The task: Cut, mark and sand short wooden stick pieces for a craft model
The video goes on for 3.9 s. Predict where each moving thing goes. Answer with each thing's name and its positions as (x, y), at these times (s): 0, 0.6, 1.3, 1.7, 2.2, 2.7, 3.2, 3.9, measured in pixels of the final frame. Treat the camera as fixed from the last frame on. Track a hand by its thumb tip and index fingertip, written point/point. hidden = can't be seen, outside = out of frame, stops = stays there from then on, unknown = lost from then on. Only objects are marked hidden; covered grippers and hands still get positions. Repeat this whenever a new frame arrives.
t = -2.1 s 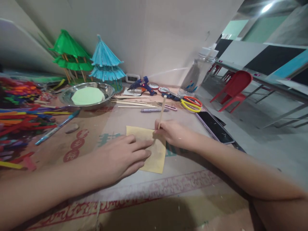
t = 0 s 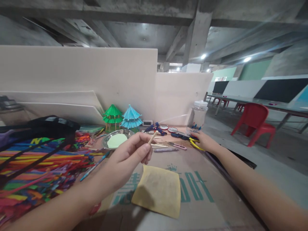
thin wooden stick: (151, 139) (145, 136) (145, 132) (146, 132) stops
scissors with yellow and red handles: (192, 141) (189, 136) (175, 159) (175, 158) stops
left hand: (149, 143)/(153, 148) (145, 140)/(146, 140) (139, 138)/(140, 138) (138, 138)/(141, 138) (138, 140)/(143, 139) (137, 138)/(142, 134) (138, 139)/(144, 135) (139, 140)/(144, 137)
right hand: (195, 141)/(190, 134) (180, 142)/(178, 136) (167, 172)/(161, 157) (165, 165)/(161, 155) (162, 163)/(158, 152) (164, 162)/(160, 152) (162, 166)/(159, 150) (162, 162)/(163, 149)

